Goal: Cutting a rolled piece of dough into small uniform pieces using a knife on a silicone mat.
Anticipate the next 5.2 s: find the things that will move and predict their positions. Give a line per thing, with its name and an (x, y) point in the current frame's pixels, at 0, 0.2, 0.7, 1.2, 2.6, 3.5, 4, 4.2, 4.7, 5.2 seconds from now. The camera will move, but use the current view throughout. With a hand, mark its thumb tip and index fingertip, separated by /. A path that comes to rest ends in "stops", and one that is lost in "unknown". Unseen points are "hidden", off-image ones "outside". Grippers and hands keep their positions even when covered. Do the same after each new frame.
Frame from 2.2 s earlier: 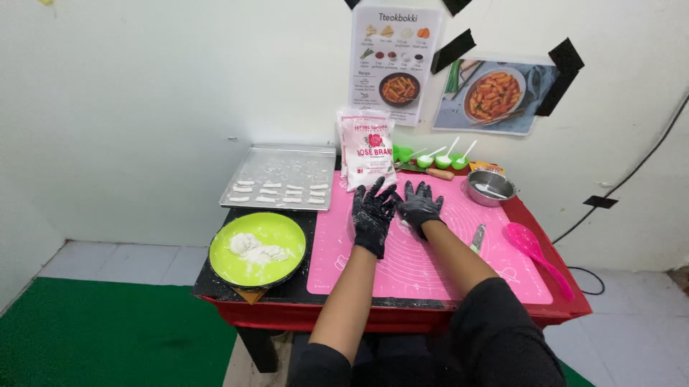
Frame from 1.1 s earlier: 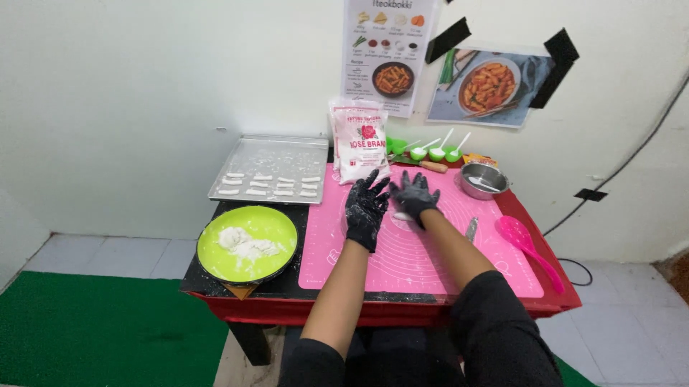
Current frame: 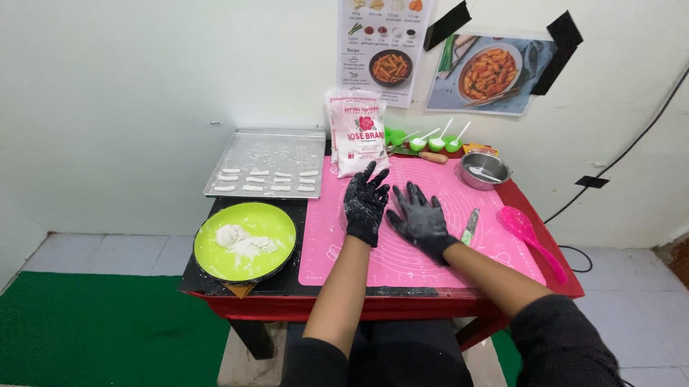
knife with green handle: (470, 228) (470, 228) (470, 228) (490, 227) (422, 220) (418, 221) (415, 221) (413, 221) (408, 219) (407, 220)
long white dough roll: (400, 209) (399, 209) (425, 208) stops
left hand: (358, 173)/(373, 164) (355, 174)/(369, 164) (356, 174)/(370, 164) (353, 175)/(368, 165) (353, 176)/(363, 167) (353, 177)/(362, 167) (372, 173)/(378, 167) (393, 178)/(387, 179) (402, 189)/(398, 189) (401, 203)/(402, 193)
right hand: (384, 214)/(391, 187) (385, 185)/(386, 160) (460, 169)/(465, 173) (447, 237)/(473, 214) (411, 238)/(419, 225) (413, 237)/(420, 227) (409, 237)/(415, 227) (407, 236)/(413, 226) stops

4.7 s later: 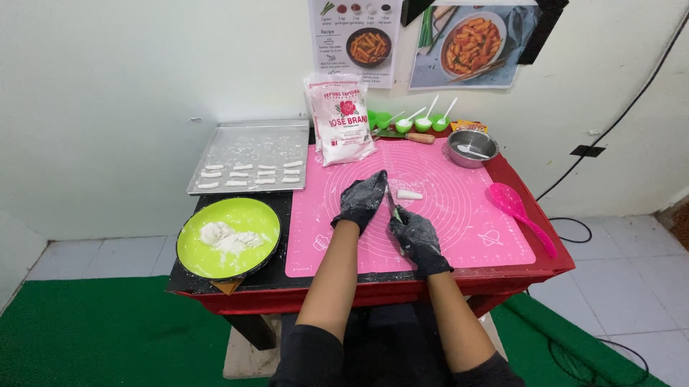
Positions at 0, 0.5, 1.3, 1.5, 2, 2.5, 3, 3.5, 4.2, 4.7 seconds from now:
knife with green handle: (393, 206) (394, 207) (434, 199) (466, 201) stops
short white dough piece: hidden (382, 187) (359, 174) (354, 175) (347, 178) (339, 182) stops
left hand: (384, 177)/(381, 176) (386, 190)/(386, 180) (362, 177)/(356, 171) (357, 179)/(349, 172) (358, 179)/(335, 164) (335, 170)/(314, 144) (337, 185)/(326, 161) (344, 189)/(335, 167) stops
right hand: (390, 221)/(398, 211) (390, 221)/(398, 208) (425, 215)/(436, 203) (464, 214)/(472, 205) (421, 191)/(433, 166) (376, 182)/(383, 163) (369, 143)/(374, 122) (368, 210)/(367, 177) (368, 155)/(381, 135) (367, 155)/(379, 136)

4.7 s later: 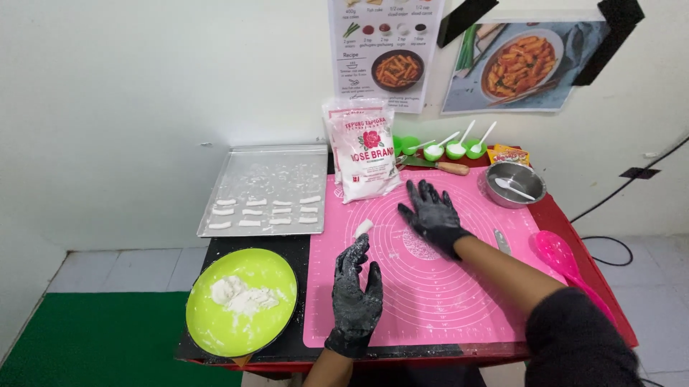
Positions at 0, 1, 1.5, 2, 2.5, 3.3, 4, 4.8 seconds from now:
long white dough roll: hidden (420, 222) hidden hidden hidden hidden hidden (403, 226)
right hand: (396, 205)/(409, 178) (398, 183)/(411, 159) (404, 261)/(409, 222) (387, 192)/(404, 165) (385, 218)/(397, 188) (399, 239)/(408, 208) (386, 212)/(400, 185) (381, 195)/(400, 166)

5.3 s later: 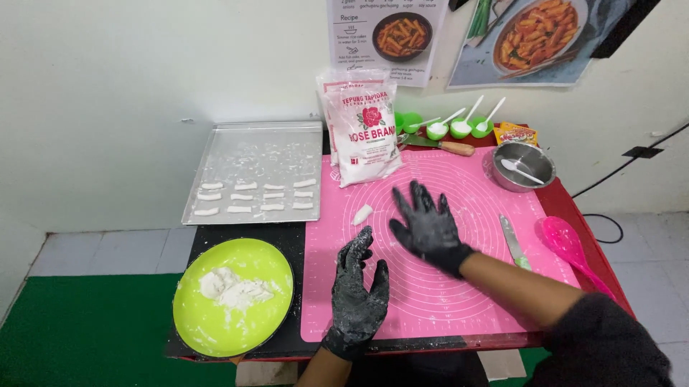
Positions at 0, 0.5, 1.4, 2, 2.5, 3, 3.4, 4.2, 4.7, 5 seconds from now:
knife with green handle: (514, 243) (514, 243) (514, 243) (514, 243) (514, 243) (514, 243) (514, 243) (514, 243) (514, 243) (528, 255)
long white dough roll: (423, 234) (441, 252) (405, 225) (426, 252) (439, 247) (452, 243) (431, 259) (403, 232) (452, 248) (431, 256)
right hand: (386, 218)/(395, 184) (466, 217)/(471, 184) (381, 195)/(395, 163) (422, 223)/(431, 188) (376, 190)/(391, 165) (380, 244)/(383, 207) (446, 220)/(440, 210) (372, 196)/(385, 168) (380, 257)/(378, 211) (485, 226)/(493, 195)

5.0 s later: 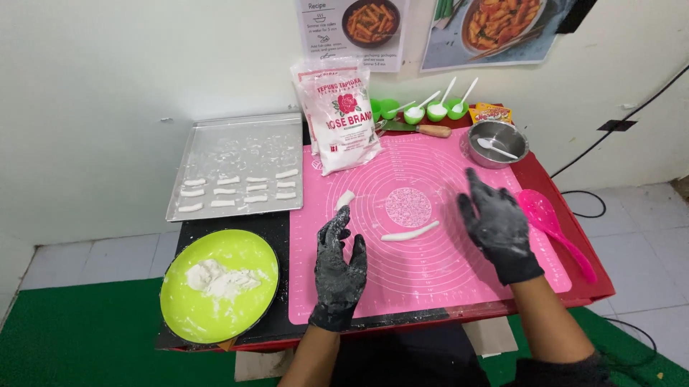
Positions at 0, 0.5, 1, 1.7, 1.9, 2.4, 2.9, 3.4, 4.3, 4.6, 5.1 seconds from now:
knife with green handle: (483, 212) (503, 227) (508, 236) (486, 271) (482, 272) (475, 274) (437, 271) (406, 305) (449, 287) (456, 258) (472, 256)
left hand: (358, 231)/(345, 207) (359, 230)/(354, 210) (357, 230)/(351, 210) (361, 228)/(353, 206) (361, 228)/(352, 206) (357, 231)/(350, 210) (358, 225)/(358, 207) (362, 219)/(363, 213) (180, 297)/(169, 285) (192, 283)/(175, 279) (193, 287)/(171, 269)
right hand: (459, 201)/(466, 171) (495, 242)/(507, 220) (497, 245)/(506, 229) (466, 271)/(470, 253) (463, 276)/(468, 259) (459, 278)/(464, 264) (444, 278)/(438, 262) (419, 269)/(421, 271) (432, 251)/(429, 231) (442, 249)/(448, 225) (454, 244)/(460, 222)

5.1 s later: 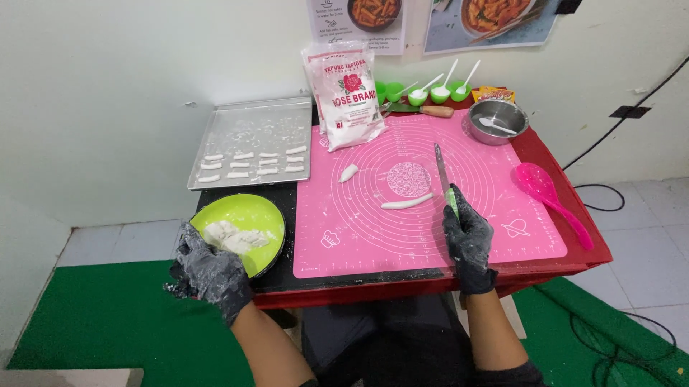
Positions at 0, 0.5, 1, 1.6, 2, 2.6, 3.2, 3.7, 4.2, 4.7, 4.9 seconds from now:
knife with green handle: (447, 184) (445, 185) (447, 192) (428, 222) (427, 224) stops
left hand: (211, 243)/(192, 227) (214, 232)/(208, 227) (233, 233)/(224, 201) (356, 212)/(356, 190) (356, 213)/(349, 189) stops
right hand: (449, 206)/(456, 186) (447, 205)/(455, 186) (444, 213)/(453, 193) (432, 246)/(437, 220) (429, 247)/(434, 221) (429, 247)/(435, 222) (426, 246)/(432, 223) (424, 245)/(430, 226) (419, 247)/(423, 227) (421, 246)/(428, 221) (424, 245)/(432, 223)

